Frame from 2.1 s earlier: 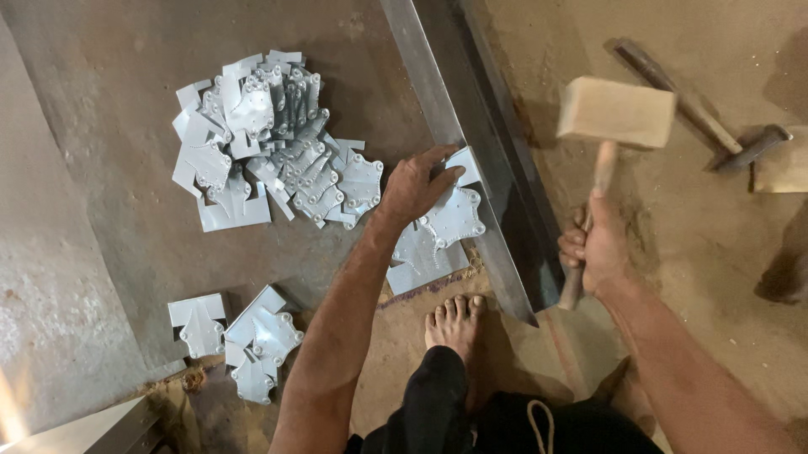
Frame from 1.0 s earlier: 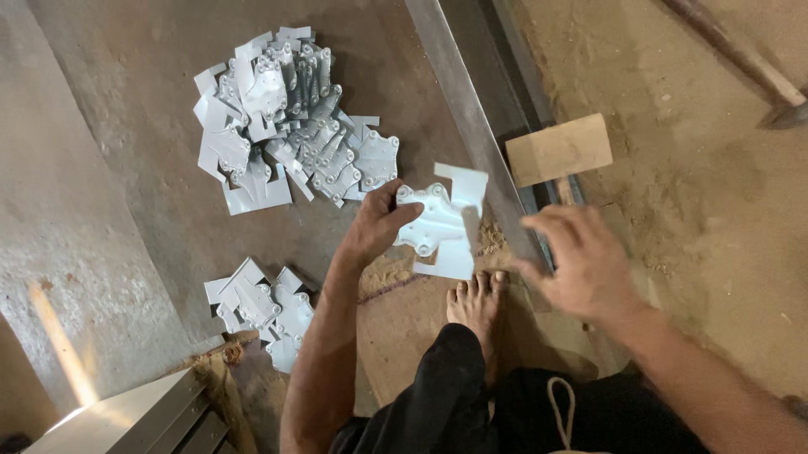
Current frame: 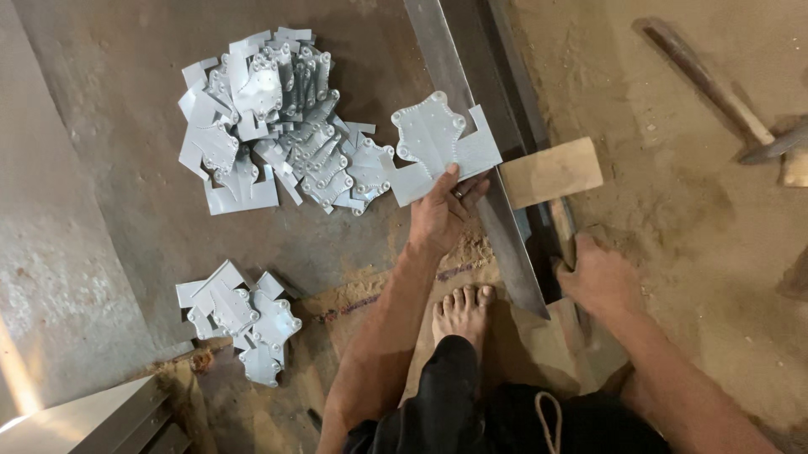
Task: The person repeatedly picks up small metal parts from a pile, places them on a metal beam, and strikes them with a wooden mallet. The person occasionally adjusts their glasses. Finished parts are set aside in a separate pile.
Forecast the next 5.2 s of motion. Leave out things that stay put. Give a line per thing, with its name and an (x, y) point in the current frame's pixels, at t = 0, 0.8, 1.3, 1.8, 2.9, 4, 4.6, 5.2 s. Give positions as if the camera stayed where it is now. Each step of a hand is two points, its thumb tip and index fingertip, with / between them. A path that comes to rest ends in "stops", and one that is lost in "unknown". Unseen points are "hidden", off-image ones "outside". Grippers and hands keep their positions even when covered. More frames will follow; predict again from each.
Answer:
wooden mallet: (555, 189) (709, 106) (605, 129) (643, 127) (558, 145) (578, 203) (568, 209) (568, 195)
embossed silver metal plate: (438, 149) (445, 147) (444, 146) (460, 192) (467, 193) (285, 342) stops
embossed silver metal plate: hidden hidden hidden hidden hidden hidden (328, 190) (463, 307)
left hand: (452, 168)/(459, 156) (458, 169)/(461, 159) (456, 170)/(460, 160) (451, 154)/(443, 153) (477, 163)/(469, 141) (221, 135)/(177, 129) (327, 182)/(290, 173) (438, 340)/(439, 347)
right hand: (559, 262)/(582, 253) (627, 200)/(601, 227) (597, 196)/(579, 225) (623, 200)/(612, 228) (565, 206)/(572, 241) (568, 249)/(578, 262) (560, 267)/(573, 277) (537, 273)/(503, 281)

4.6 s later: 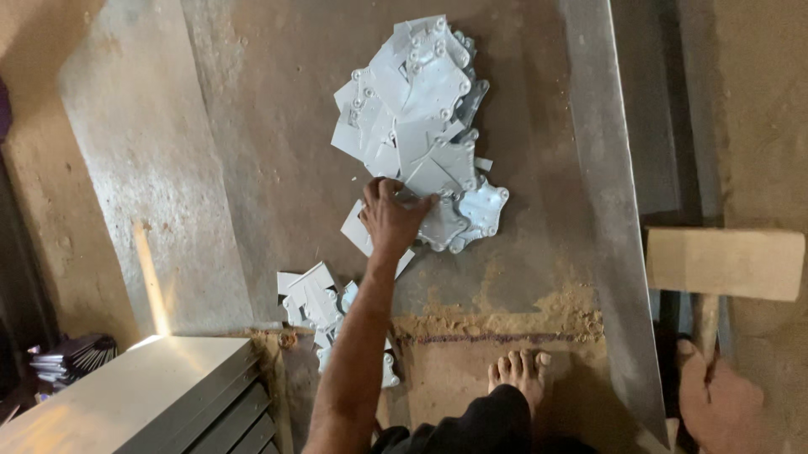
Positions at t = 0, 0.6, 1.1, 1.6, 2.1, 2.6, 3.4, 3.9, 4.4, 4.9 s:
wooden mallet: (720, 282) (761, 337) (761, 337) (707, 251) outside outside (758, 270) (794, 261) outside (748, 244)
embossed silver metal plate: (429, 208) outside outside (582, 219) (581, 215) (582, 215) (596, 279) (596, 287) (597, 289) (584, 314)
left hand: (430, 201)/(394, 185) outside outside (602, 226)/(612, 207) (603, 228)/(608, 216) (601, 225)/(607, 216) (603, 220)/(592, 194) (619, 236)/(617, 201) (624, 239)/(617, 206) (601, 261)/(604, 229)
right hand: (690, 350)/(703, 362) (685, 417)/(629, 400) outside (674, 345)/(728, 340) (784, 372)/(799, 377) outside/(779, 367) (735, 359)/(716, 378) (765, 364)/(786, 364) outside/(766, 363) (742, 337)/(732, 376)

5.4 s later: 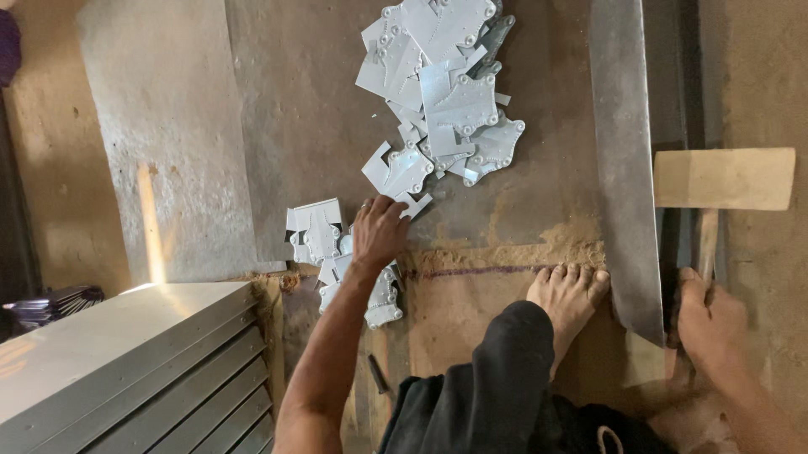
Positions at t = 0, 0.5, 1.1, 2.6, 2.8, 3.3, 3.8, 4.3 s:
wooden mallet: (720, 198) (718, 200) (731, 195) (735, 154) outside outside (764, 196) outside
embossed silver metal plate: (399, 177) (405, 176) (591, 175) (588, 144) (592, 144) (589, 145) (608, 169) (614, 194)
left hand: (405, 218)/(404, 206) (426, 217)/(423, 200) (501, 167)/(500, 170) (593, 168)/(600, 159) (592, 169)/(598, 159) (590, 169)/(594, 160) (590, 141)/(602, 146) (621, 159)/(631, 127)
right hand: (690, 277)/(686, 299) (687, 281)/(678, 314) (709, 252)/(666, 236) (739, 281)/(766, 297) (782, 287)/(745, 315) (771, 255)/(733, 286) (741, 291)/(727, 332) (796, 297)/(800, 307)

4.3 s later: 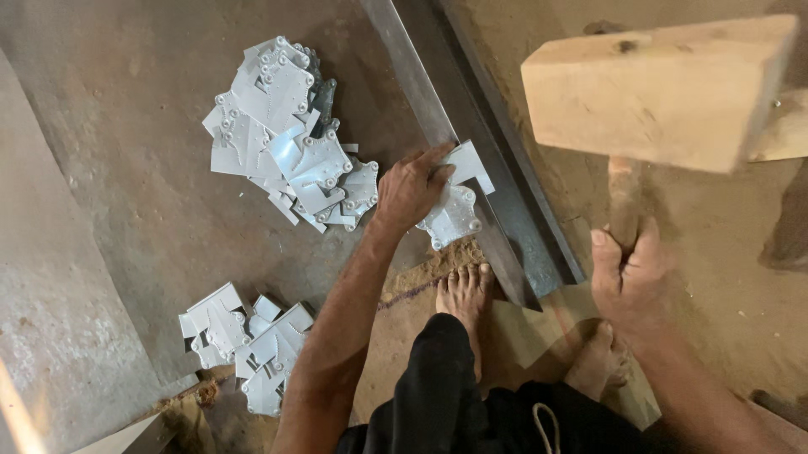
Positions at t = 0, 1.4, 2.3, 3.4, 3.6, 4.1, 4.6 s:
wooden mallet: (646, 116) (527, 170) (529, 159) (602, 116) (542, 135) (649, 106) (557, 143)
embossed silver metal plate: (451, 202) hidden (279, 325) stops
embossed silver metal plate: (313, 161) (313, 161) (482, 194) (425, 158) (423, 158) (423, 158) (422, 151)
left hand: (451, 171)/(449, 145) (289, 228)/(279, 224) (445, 214)/(449, 206) (429, 183)/(437, 171) (430, 182)/(439, 172) (429, 183)/(441, 172) (426, 185)/(433, 163)
right hand: (596, 235)/(605, 241) (538, 247)/(557, 270) (515, 227)/(521, 198) (601, 233)/(606, 244) (569, 223)/(579, 224) (604, 200)/(583, 226) (565, 222)/(566, 251)

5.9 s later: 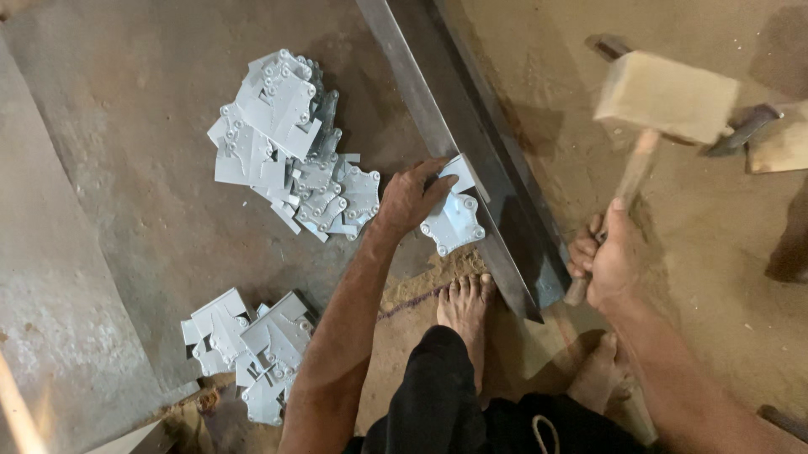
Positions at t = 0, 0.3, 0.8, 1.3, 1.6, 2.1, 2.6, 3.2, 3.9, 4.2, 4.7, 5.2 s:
wooden mallet: (659, 117) (575, 142) (536, 185) (539, 189) (536, 191) (533, 193) (531, 195) (537, 193) (664, 165) (661, 111) (563, 164) (613, 137)
embossed silver metal plate: (453, 211) (453, 212) (293, 332) stops
embossed silver metal plate: (279, 107) (279, 107) (279, 107) (270, 104) (271, 129) (315, 131) (371, 133) stops
embossed silver metal plate: hidden hidden hidden hidden hidden hidden (310, 134) (370, 160) (429, 178) (429, 174) (427, 167) (454, 212)
left hand: (453, 181)/(446, 162) (453, 180)/(446, 161) (304, 288)/(305, 274) (302, 154)/(295, 140) (251, 149)/(251, 144) (321, 174)/(336, 135) (334, 165)/(336, 158) (384, 179)/(388, 179) (441, 195)/(447, 180) (441, 194)/(447, 181) (437, 198)/(436, 178) (443, 176)/(455, 153)
right hand: (606, 204)/(588, 233) (561, 219)/(563, 254) (549, 258)/(565, 283) (548, 265)/(569, 279) (538, 270)/(559, 275) (540, 254)/(552, 239) (538, 257)/(552, 246) (539, 268)/(559, 265) (598, 242)/(604, 246) (598, 214)/(586, 230) (571, 231)/(575, 262) (611, 234)/(612, 249)

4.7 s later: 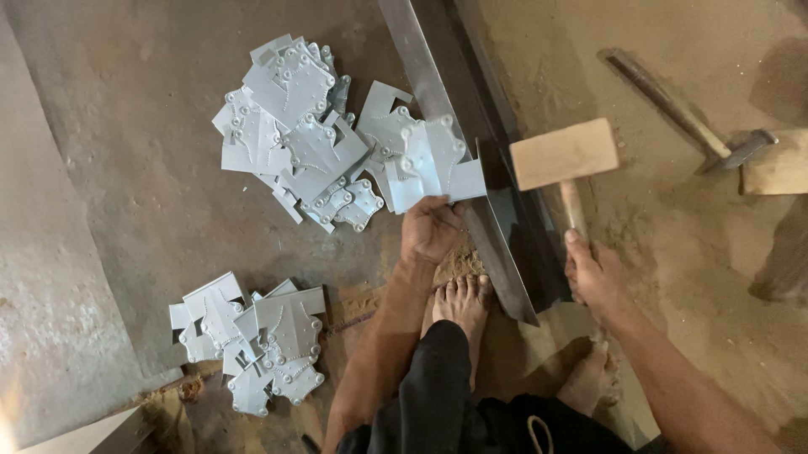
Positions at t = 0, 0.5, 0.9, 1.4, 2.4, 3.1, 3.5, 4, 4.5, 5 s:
wooden mallet: (567, 170) (618, 147) (583, 140) (539, 173) (533, 201) (530, 199) (560, 194) (531, 145) (647, 131) (592, 158)
embossed silver metal plate: (433, 164) (459, 210) (460, 214) (460, 214) hidden hidden (291, 312) stops
embossed silver metal plate: (322, 155) (322, 155) (322, 155) (322, 155) (323, 148) (300, 102) (425, 164) (427, 166) (428, 169) (435, 154)
left hand: (440, 196)/(440, 176) (449, 174)/(463, 153) (449, 176)/(462, 156) (455, 180)/(462, 158) (342, 179)/(324, 158) (303, 140)/(304, 139) (440, 186)/(445, 175) (440, 187)/(443, 178) (440, 190)/(446, 181) (427, 176)/(436, 174)
right hand: (570, 236)/(572, 267) (609, 241)/(609, 256) (574, 229)/(567, 250) (554, 235)/(560, 267) (531, 264)/(543, 275) (527, 259)/(538, 270) (571, 273)/(579, 303) (554, 234)/(566, 243) (613, 213)/(584, 243) (591, 238)/(583, 277)

